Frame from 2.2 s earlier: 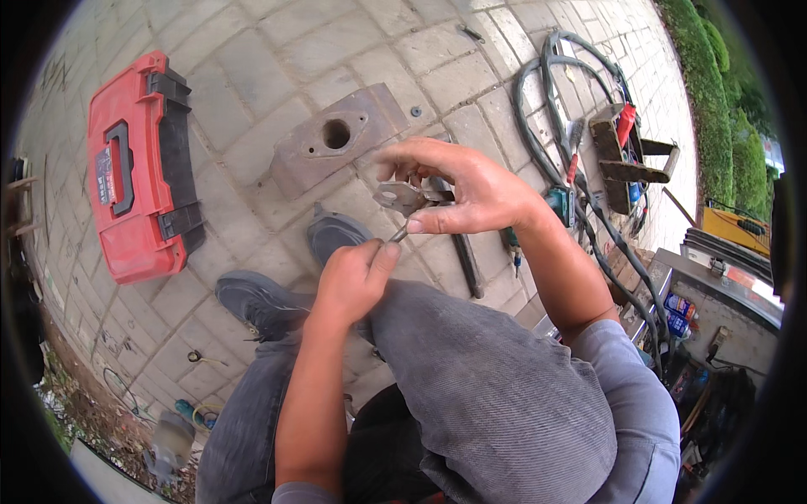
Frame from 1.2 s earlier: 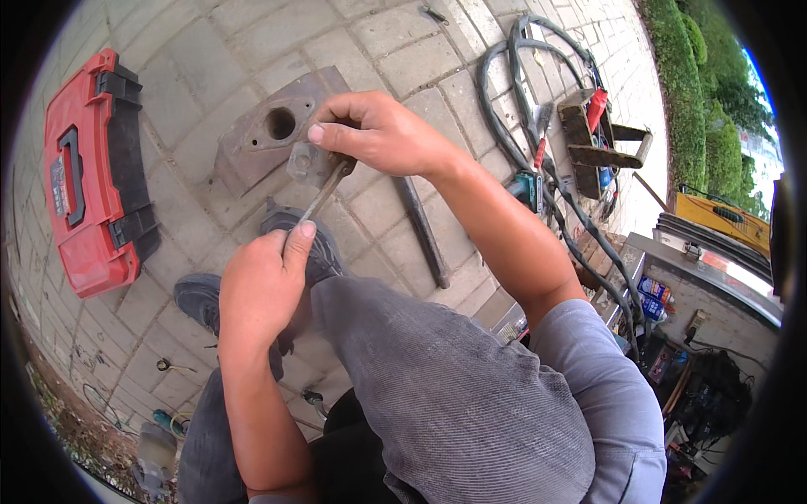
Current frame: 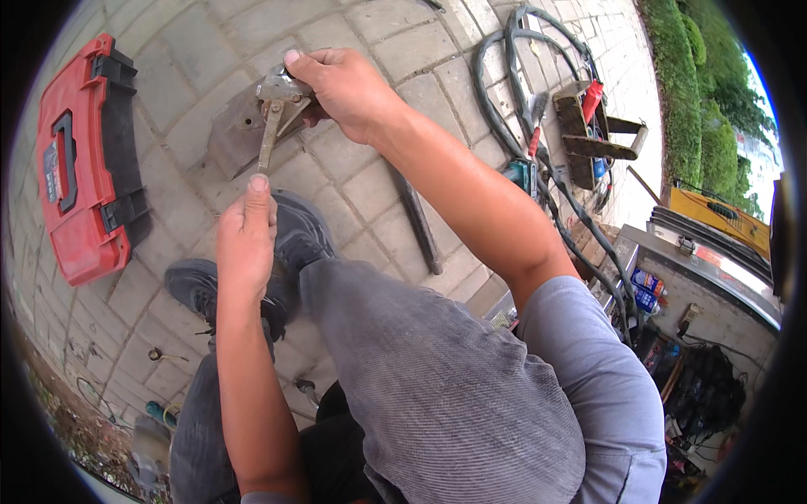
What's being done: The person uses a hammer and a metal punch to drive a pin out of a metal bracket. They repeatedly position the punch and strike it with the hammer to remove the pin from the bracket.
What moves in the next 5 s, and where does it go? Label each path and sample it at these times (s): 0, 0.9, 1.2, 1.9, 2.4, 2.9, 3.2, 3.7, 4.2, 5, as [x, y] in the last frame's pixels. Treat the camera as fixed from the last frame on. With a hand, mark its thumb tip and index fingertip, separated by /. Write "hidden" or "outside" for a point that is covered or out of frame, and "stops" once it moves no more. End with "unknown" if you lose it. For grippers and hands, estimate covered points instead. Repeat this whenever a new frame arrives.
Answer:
metal bracket with lever arm: [275, 113] [260, 112] [263, 106] [272, 110] [280, 110] [284, 107] [284, 106] [283, 105] [288, 102] [270, 109]
steel hammer with dark handle: [410, 202] [410, 202] [410, 202] [410, 202] [399, 171] [441, 152] [429, 137] [371, 135] [364, 142] [374, 130]
left hand: [255, 171]/[266, 219] [259, 171]/[274, 211] [259, 163]/[278, 204] [267, 165]/[282, 209] [275, 168]/[295, 209] [278, 165]/[297, 202] [279, 162]/[295, 203] [279, 159]/[292, 200] [286, 160]/[298, 196] [266, 166]/[286, 200]
right hand: [288, 55]/[280, 83] [276, 491]/[258, 479] [262, 474]/[285, 475] [357, 139]/[378, 146] [401, 184]/[419, 175] [429, 203]/[432, 202] [406, 201]/[423, 201] [398, 189]/[420, 198] [397, 195]/[420, 198] [390, 188]/[401, 202]

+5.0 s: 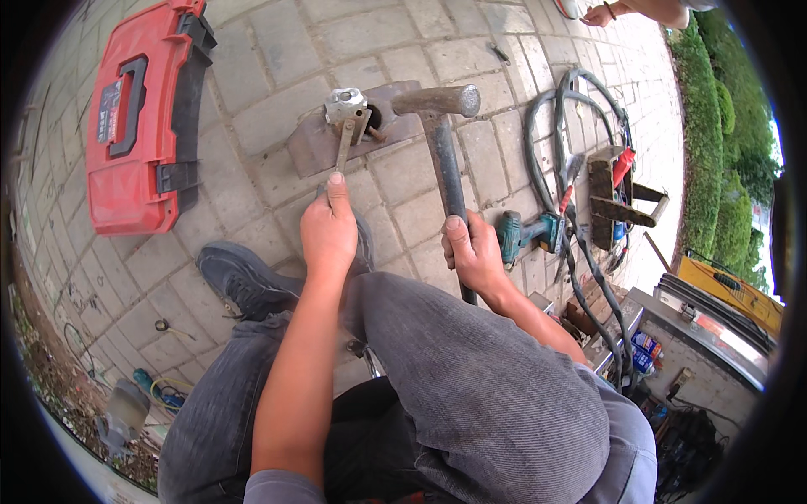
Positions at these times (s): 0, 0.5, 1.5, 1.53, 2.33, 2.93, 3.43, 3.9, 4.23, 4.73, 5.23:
metal bracket with lever arm: [348, 122] [332, 135] [371, 134] [373, 133] [349, 117] [360, 114] [366, 129] [362, 116] [362, 119] [365, 117] [357, 119]
steel hammer with dark handle: [446, 166] [418, 170] [445, 172] [446, 170] [440, 178] [460, 162] [448, 176] [459, 170] [447, 178] [436, 189] [439, 188]
left hand: [337, 174]/[343, 210] [318, 190]/[322, 222] [347, 177]/[332, 207] [347, 176]/[331, 206] [323, 152]/[331, 107] [378, 139]/[348, 98] [367, 156]/[366, 96] [356, 136]/[348, 106] [358, 135]/[353, 105] [345, 137]/[351, 103] [297, 153]/[276, 156]
right hand: [446, 220]/[449, 234] [418, 224]/[430, 235] [445, 221]/[450, 238] [446, 220]/[451, 237] [437, 227]/[448, 241] [446, 212]/[450, 232] [432, 227]/[443, 240] [437, 222]/[447, 236] [436, 229]/[451, 240] [432, 238]/[447, 242] [433, 236]/[449, 245]

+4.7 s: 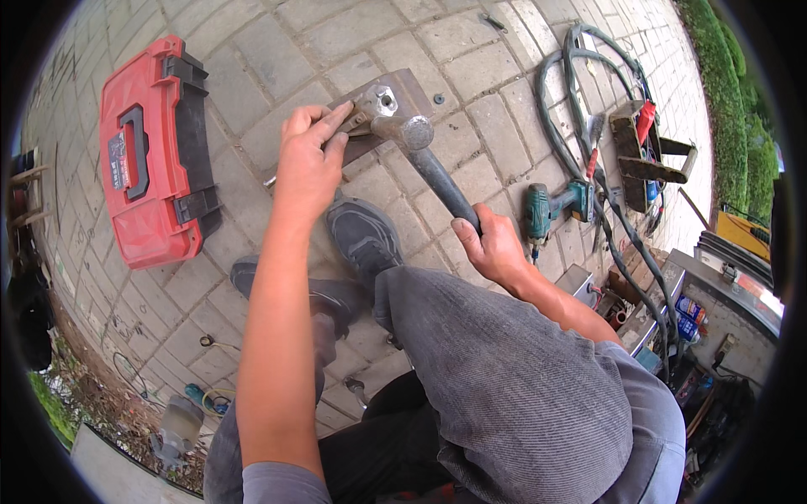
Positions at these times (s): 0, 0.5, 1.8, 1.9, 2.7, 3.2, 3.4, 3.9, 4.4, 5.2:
steel hammer with dark handle: [435, 179] [437, 177] [482, 156] [447, 162] [450, 172] [454, 160] [452, 153] [443, 146] [421, 133] [520, 81]
left hand: [346, 139]/[345, 105] [304, 163]/[286, 168] [308, 162]/[294, 190] [311, 162]/[296, 190] [318, 165]/[301, 192] [321, 169]/[308, 204] [318, 174]/[309, 206] [315, 171]/[306, 205] [316, 172]/[307, 209] [319, 169]/[312, 213]
right hand: [452, 224]/[470, 226] [452, 223]/[472, 229] [459, 216]/[473, 215] [454, 212]/[471, 210] [464, 220]/[479, 221] [458, 210]/[474, 219] [456, 204]/[470, 215] [443, 199]/[458, 211] [438, 184]/[462, 197] [503, 168]/[489, 183]

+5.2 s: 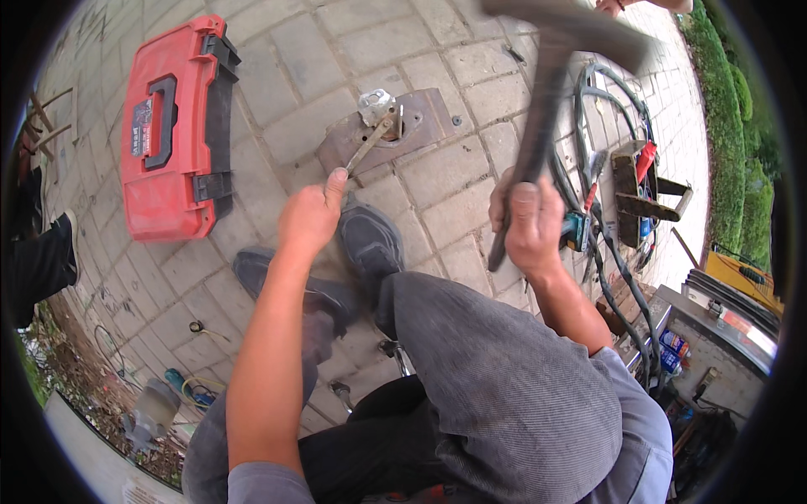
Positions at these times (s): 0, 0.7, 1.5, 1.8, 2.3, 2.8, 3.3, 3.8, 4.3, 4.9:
steel hammer with dark handle: [542, 113] [448, 140] [463, 139] [449, 145] [442, 139] [480, 113] [513, 121] [462, 132] [468, 124] [474, 136]
left hand: [343, 169]/[326, 212] [346, 168]/[327, 215] [346, 171]/[334, 213] [347, 169]/[332, 210] [347, 167]/[331, 213] [349, 164]/[334, 214] [349, 166]/[334, 217] [344, 165]/[335, 216] [354, 173]/[334, 194] [355, 189]/[365, 220]
right hand: [520, 187]/[502, 201] [464, 185]/[479, 204] [469, 192]/[479, 212] [454, 194]/[470, 212] [457, 189]/[473, 207] [478, 164]/[482, 191] [503, 183]/[495, 201] [465, 188]/[476, 206] [472, 172]/[477, 199] [479, 186]/[482, 215]

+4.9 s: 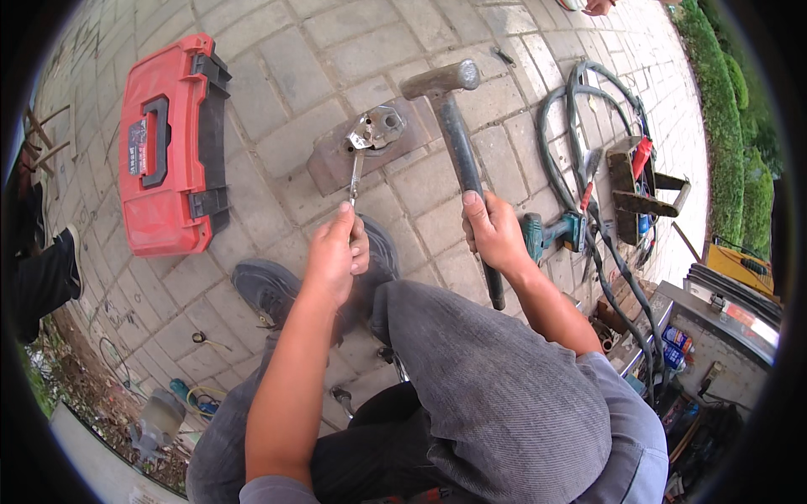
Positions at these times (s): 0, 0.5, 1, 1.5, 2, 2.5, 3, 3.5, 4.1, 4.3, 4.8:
metal bracket with lever arm: [368, 137] [362, 144] [362, 144] [363, 142] [364, 144] [368, 142] [380, 136] [420, 163] [434, 151] [432, 149] [423, 138]
steel hammer with dark handle: [459, 144] [416, 151] [414, 153] [585, 120] [431, 163] [426, 156] [505, 186] [535, 165] stops
left hand: [343, 202]/[354, 232] [346, 201]/[355, 233] [346, 198]/[353, 233] [346, 197]/[352, 233] [352, 195]/[358, 233] [354, 197]/[362, 232] [355, 201]/[366, 235] [379, 235]/[368, 229] [389, 234]/[376, 228] [388, 234]/[375, 227] [378, 222]/[369, 220]
right hand: [464, 194]/[470, 222] [432, 197]/[457, 210] [433, 196]/[461, 209] [502, 206]/[494, 206] [449, 204]/[478, 214] [448, 204]/[474, 215] [501, 212]/[519, 211] [440, 172]/[409, 141] [457, 158]/[422, 124] [455, 158]/[422, 123] [446, 153]/[425, 103]

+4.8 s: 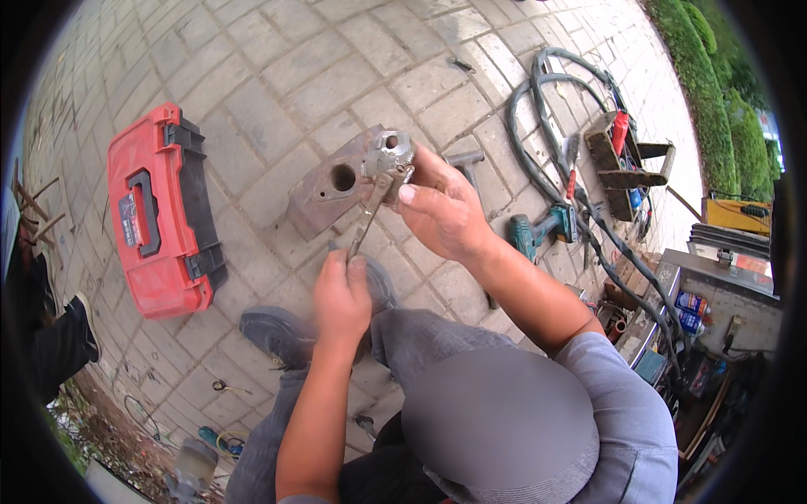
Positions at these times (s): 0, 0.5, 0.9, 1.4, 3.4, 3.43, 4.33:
metal bracket with lever arm: [386, 173] [356, 163] [355, 151] [358, 151] [349, 155] [349, 156] [341, 157]
steel hammer with dark handle: [472, 181] [472, 181] [472, 181] [478, 213] [436, 172] [443, 151] [448, 135]
left hand: [360, 258]/[353, 257] [330, 222]/[332, 220] [308, 197]/[300, 179] [305, 201]/[303, 179] [286, 207]/[302, 177] [286, 208]/[302, 178] [284, 214]/[297, 181]
right hand: [404, 188]/[379, 140] [386, 140]/[386, 140] [392, 134]/[387, 138] [472, 230]/[489, 223] [476, 210]/[491, 226] [481, 202]/[494, 221] [483, 199]/[494, 217]

